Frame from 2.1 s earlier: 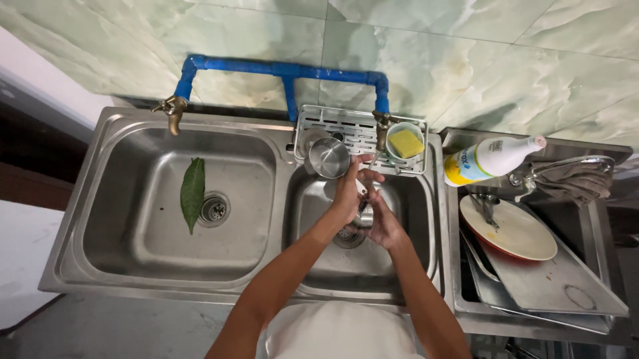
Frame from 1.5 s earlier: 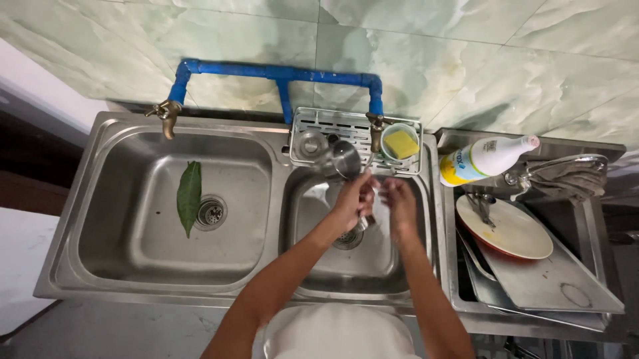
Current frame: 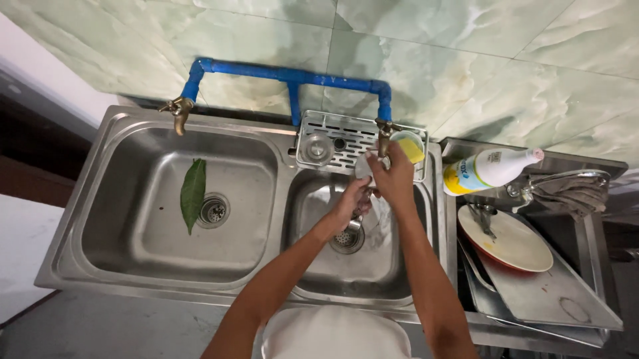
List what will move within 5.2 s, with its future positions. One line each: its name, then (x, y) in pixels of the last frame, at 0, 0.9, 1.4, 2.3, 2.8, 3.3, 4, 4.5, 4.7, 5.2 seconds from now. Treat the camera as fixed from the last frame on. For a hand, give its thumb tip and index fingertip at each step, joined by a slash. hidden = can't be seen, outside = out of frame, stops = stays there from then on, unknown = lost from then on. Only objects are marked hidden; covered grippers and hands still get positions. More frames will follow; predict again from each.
set of stainless steel measuring cups: (367, 183) (367, 188) (378, 184) (384, 199) (383, 199) (380, 205) (372, 192) (345, 179) (342, 176) (340, 182)
left hand: (365, 177)/(375, 189) (371, 212)/(372, 192) (355, 226)/(351, 194) (346, 191)/(352, 196) (345, 192)/(357, 199) (352, 184)/(359, 194) (364, 200)/(358, 171) (344, 196)/(329, 157) (333, 188)/(327, 153) (337, 198)/(317, 163)
right hand: (369, 154)/(379, 147) (376, 152)/(373, 151) (402, 141)/(393, 146) (430, 175)/(412, 180) (424, 170)/(410, 172) (414, 181)/(399, 188) (407, 184)/(407, 187) (361, 167)/(358, 164) (355, 169)/(352, 166) (358, 173)/(341, 156)

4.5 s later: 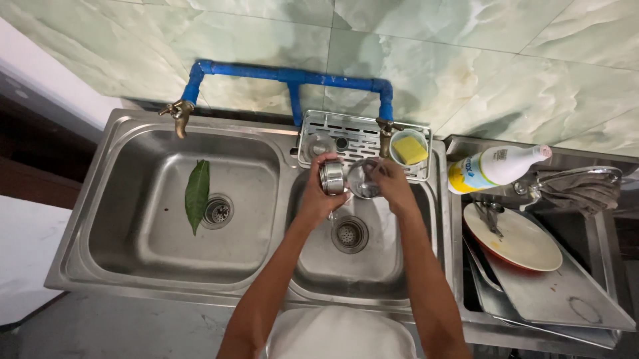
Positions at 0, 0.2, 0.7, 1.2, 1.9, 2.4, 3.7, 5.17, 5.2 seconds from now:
set of stainless steel measuring cups: (351, 179) (348, 177) (346, 183) (365, 201) (368, 190) (346, 185) (355, 186) (348, 181) (348, 181)
left hand: (350, 197)/(336, 158) (340, 189)/(333, 154) (343, 199)/(323, 164) (372, 198)/(363, 181) (348, 181)/(353, 182) (318, 168)/(326, 171) (338, 168)/(347, 172) (332, 173)/(321, 163) (334, 173)/(322, 163)
right hand: (368, 168)/(365, 164) (362, 169)/(359, 166) (364, 174)/(347, 157) (366, 181)/(370, 173) (384, 171)/(369, 160) (362, 164)/(355, 158) (351, 177)/(359, 158) (369, 162)/(363, 153) (369, 163)/(364, 154)

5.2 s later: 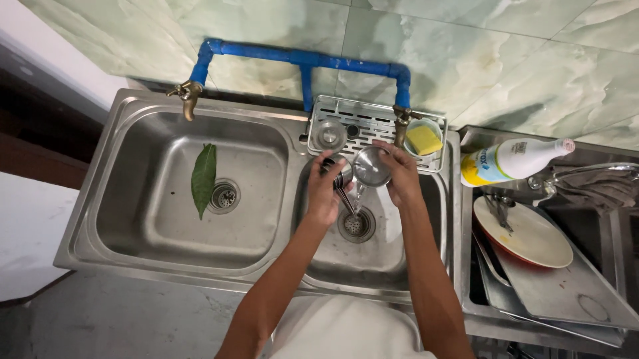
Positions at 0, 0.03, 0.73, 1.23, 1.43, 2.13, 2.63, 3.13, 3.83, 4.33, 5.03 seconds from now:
set of stainless steel measuring cups: (357, 173) (358, 173) (356, 174) (355, 170) (356, 170) (363, 171) (375, 181) (379, 180) (385, 176) (392, 170) (396, 162)
left hand: (342, 164)/(331, 153) (343, 164)/(331, 153) (351, 159)/(334, 144) (351, 156)/(335, 140) (349, 155)/(335, 140) (348, 156)/(334, 143) (365, 164)/(371, 167) (373, 168)/(366, 164) (392, 166)/(377, 140) (391, 145)/(389, 130) (398, 159)/(399, 137)
right hand: (380, 154)/(375, 144) (381, 155)/(375, 145) (378, 164)/(373, 156) (374, 165)/(371, 164) (375, 166)/(372, 166) (394, 156)/(383, 150) (386, 156)/(383, 147) (394, 158)/(395, 153) (395, 161)/(392, 164) (397, 156)/(396, 150) (405, 149)/(413, 147)

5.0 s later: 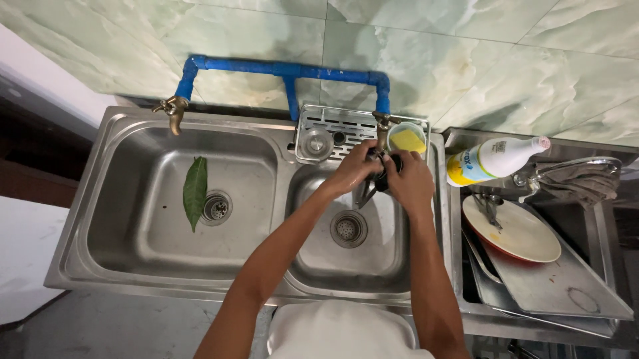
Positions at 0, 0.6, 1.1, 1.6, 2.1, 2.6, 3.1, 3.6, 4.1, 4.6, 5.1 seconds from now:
set of stainless steel measuring cups: (378, 171) (372, 172) (377, 173) (381, 173) (386, 171) (368, 177) (369, 183) (370, 182) (357, 179) stops
left hand: (381, 167)/(381, 145) (375, 178)/(373, 154) (379, 178)/(373, 150) (388, 184)/(382, 158) (373, 177)/(363, 154) (359, 174)/(348, 168) (350, 168)/(353, 170) (351, 178)/(355, 171) (339, 177)/(338, 168) (331, 184)/(348, 180) (332, 184)/(350, 175)
right hand: (386, 158)/(394, 155) (381, 160)/(385, 155) (386, 162)/(389, 158) (394, 165)/(393, 152) (408, 163)/(402, 157) (380, 164)/(386, 155) (373, 178)/(385, 162) (383, 169)/(377, 154) (375, 156)/(371, 147) (375, 157)/(365, 154) (383, 145)/(367, 150)

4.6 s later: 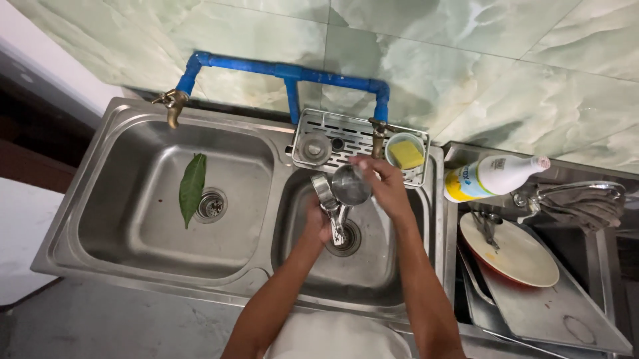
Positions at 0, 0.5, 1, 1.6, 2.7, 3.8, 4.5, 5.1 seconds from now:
set of stainless steel measuring cups: (342, 189) (343, 188) (350, 191) (347, 196) (352, 193) (354, 184) (359, 183) (353, 178)
left hand: (322, 189)/(339, 186) (323, 188)/(342, 181) (334, 190)/(347, 188) (345, 187)/(354, 185) (345, 190)/(340, 175) (346, 178)/(337, 173) (354, 178)/(360, 174) (333, 167)/(327, 159)
right hand: (363, 165)/(354, 161) (372, 154)/(357, 157) (363, 171)/(356, 166) (349, 183)/(343, 174) (368, 177)/(360, 173) (350, 197)/(369, 165) (349, 198)/(366, 162) (345, 192)/(366, 157)

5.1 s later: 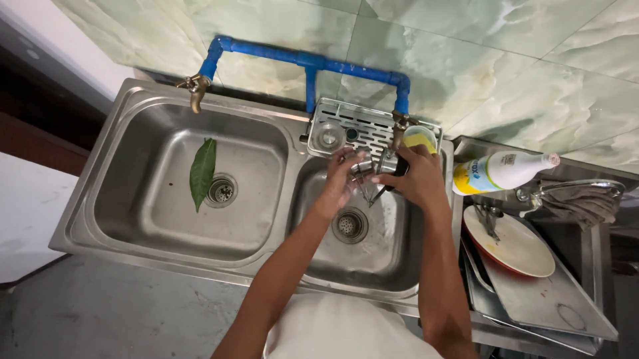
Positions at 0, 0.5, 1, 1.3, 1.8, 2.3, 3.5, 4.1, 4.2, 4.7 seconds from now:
set of stainless steel measuring cups: (379, 169) (397, 170) (407, 170) (402, 170) (393, 169) (385, 168) (413, 169) (402, 179) (396, 183) (380, 189)
left hand: (359, 157)/(351, 148) (395, 165)/(380, 151) (410, 168)/(400, 153) (402, 168)/(390, 149) (392, 167)/(382, 152) (383, 165)/(372, 152) (413, 169)/(411, 148) (408, 172)/(405, 154) (406, 171)/(398, 151) (390, 180)/(387, 160)
right hand: (373, 182)/(395, 148) (393, 187)/(416, 154) (399, 183)/(420, 154) (394, 184)/(412, 155) (386, 184)/(404, 151) (380, 185)/(401, 149) (405, 187)/(429, 152) (395, 183)/(411, 162) (391, 184)/(405, 164) (380, 185)/(387, 167)

